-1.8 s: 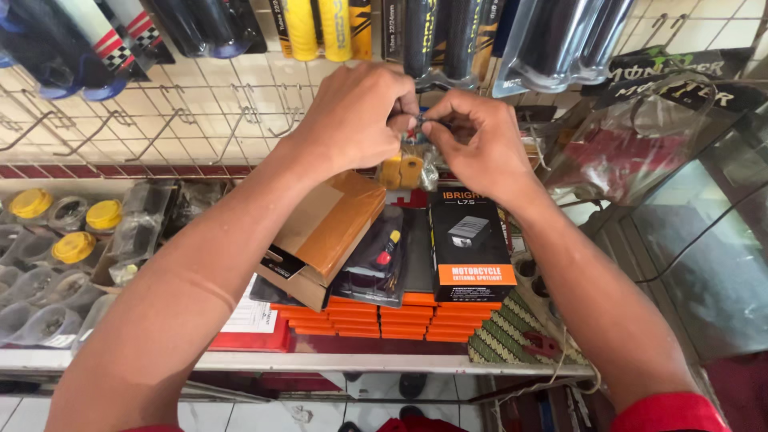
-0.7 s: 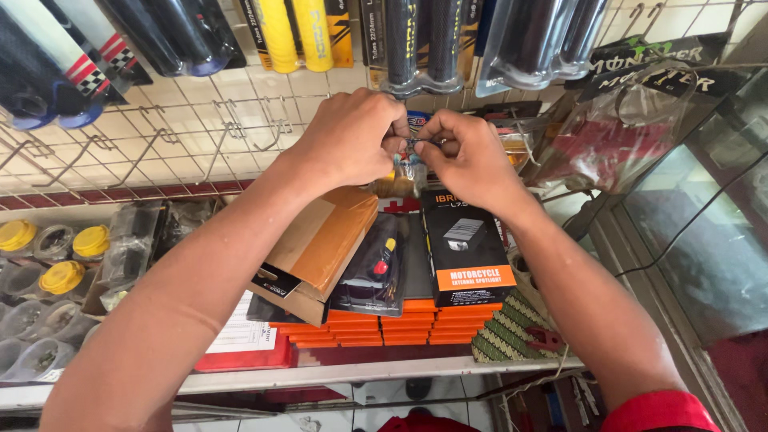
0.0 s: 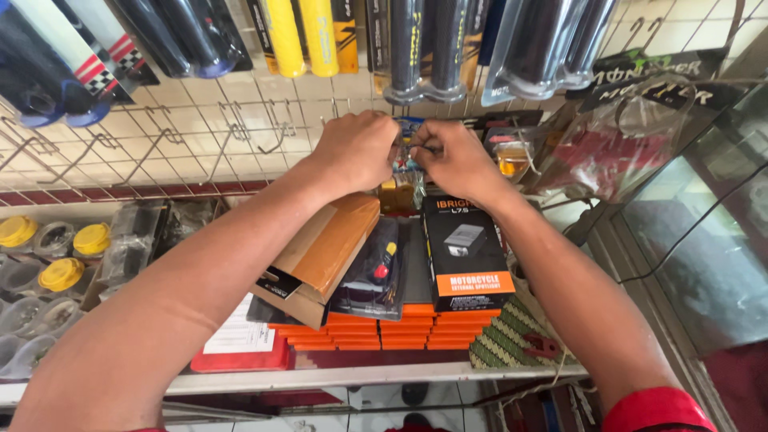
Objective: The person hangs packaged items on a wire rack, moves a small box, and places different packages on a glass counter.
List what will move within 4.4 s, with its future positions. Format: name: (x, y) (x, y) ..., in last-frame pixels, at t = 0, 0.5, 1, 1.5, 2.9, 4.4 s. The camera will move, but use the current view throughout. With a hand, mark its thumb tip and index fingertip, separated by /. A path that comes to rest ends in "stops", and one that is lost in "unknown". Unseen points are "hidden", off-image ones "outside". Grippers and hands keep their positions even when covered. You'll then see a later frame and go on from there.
gold part in clear packet with blue header: (402, 170) (402, 153) (402, 151) (402, 155) (401, 152) hidden
left hand: (386, 158)/(383, 145) (374, 170)/(382, 140) (375, 164)/(384, 146) (367, 168)/(383, 140) (367, 174)/(375, 129) outside
right hand: (415, 155)/(417, 152) (411, 137)/(412, 120) (424, 156)/(414, 97) (417, 142)/(417, 114) (424, 169)/(416, 141) outside

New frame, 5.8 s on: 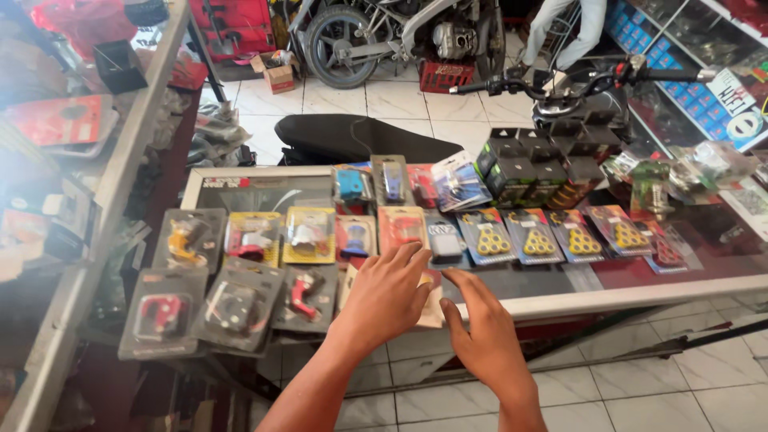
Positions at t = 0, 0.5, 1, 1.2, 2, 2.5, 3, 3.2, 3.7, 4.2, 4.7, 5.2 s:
blue part in packet with blue-yellow header: (352, 184) (352, 184) (347, 184) (347, 185) (342, 194) (369, 265) (425, 331) (456, 369) outside outside outside hidden
left hand: (428, 288)/(426, 251) (324, 270)/(318, 230) (307, 281)/(294, 244) (311, 281)/(299, 244) (340, 209)/(310, 188) (368, 253)/(367, 245) (431, 325)/(423, 323) (459, 363)/(454, 361) outside outside outside unknown
right hand: (445, 301)/(448, 270) (366, 217)/(365, 197) (355, 207)/(343, 160) (359, 206)/(347, 164) (346, 217)/(333, 158) (386, 252)/(383, 242) (442, 330)/(441, 333) (474, 369)/(471, 370) outside outside outside unknown

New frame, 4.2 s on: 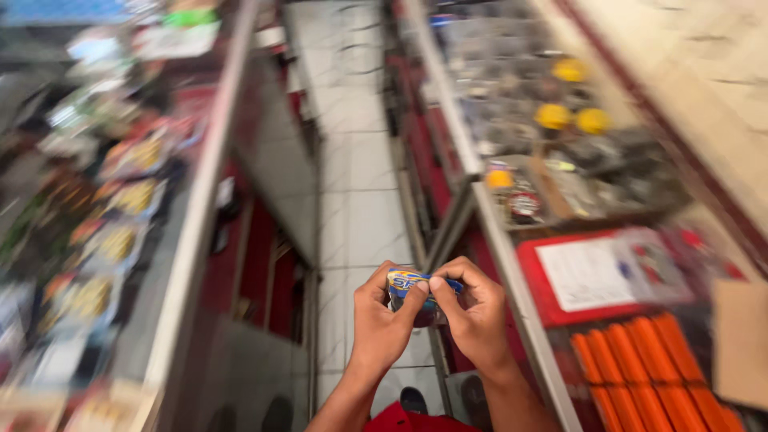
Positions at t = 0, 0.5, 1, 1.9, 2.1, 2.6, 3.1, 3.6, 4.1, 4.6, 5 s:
blue part in packet with blue-yellow header: (416, 294) (512, 323) outside outside outside outside outside outside outside outside outside
left hand: (424, 283)/(423, 284) (520, 320)/(518, 321) outside outside outside outside outside outside outside outside outside
right hand: (434, 280)/(434, 283) (532, 330)/(533, 330) outside outside outside outside outside outside outside outside outside

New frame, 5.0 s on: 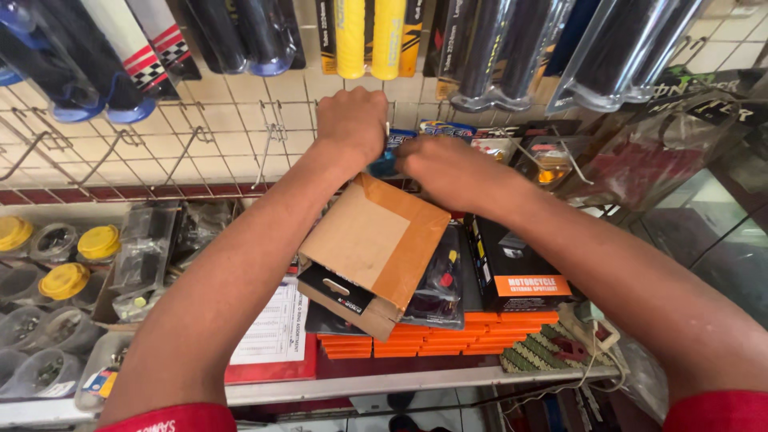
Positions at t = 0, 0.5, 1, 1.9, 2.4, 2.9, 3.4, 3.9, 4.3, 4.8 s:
blue part in packet with blue-yellow header: (391, 154) (391, 146) (390, 148) (388, 136) (388, 136) hidden hidden hidden hidden hidden
left hand: (370, 120)/(373, 116) (373, 117)/(375, 115) (371, 123)/(375, 119) (351, 215)/(341, 183) (258, 411)/(215, 370) outside outside unknown
right hand: (422, 179)/(404, 170) (414, 174)/(409, 162) (421, 179)/(409, 161) (408, 223)/(375, 194) (345, 335)/(267, 308) outside unknown

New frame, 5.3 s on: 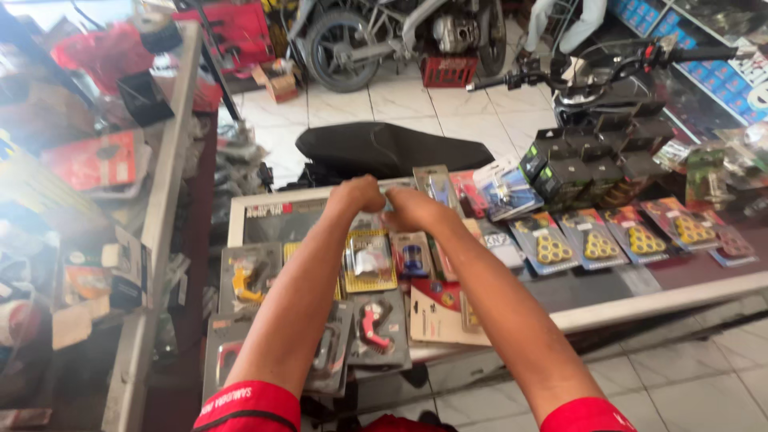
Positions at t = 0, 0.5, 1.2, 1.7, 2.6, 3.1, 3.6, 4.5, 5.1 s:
teal parts in packet with striped header: (388, 199) (390, 199) (384, 197) (389, 198) (385, 192) (398, 168) (503, 196) outside outside
left hand: (377, 199)/(373, 191) (392, 191)/(379, 201) (385, 196)/(382, 202) (387, 189)/(379, 193) (374, 199)/(360, 180) (389, 176)/(373, 159) (494, 178)/(489, 179) outside outside
right hand: (383, 219)/(388, 202) (394, 222)/(392, 223) (383, 200)/(385, 198) (386, 191)/(390, 184) (395, 195)/(398, 182) (414, 185)/(420, 166) (525, 195)/(525, 200) outside outside

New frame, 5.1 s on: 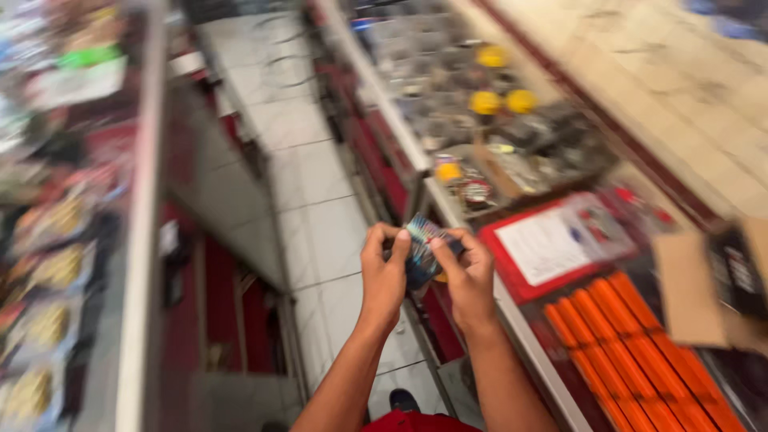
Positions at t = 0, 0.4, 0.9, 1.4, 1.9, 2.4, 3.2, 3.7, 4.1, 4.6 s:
teal parts in packet with striped header: (422, 251) (497, 284) outside outside outside outside outside outside outside outside
left hand: (405, 233)/(405, 243) (505, 267)/(495, 268) outside outside outside outside outside outside outside outside
right hand: (436, 241)/(434, 237) (512, 283)/(510, 282) outside outside outside outside outside outside outside outside

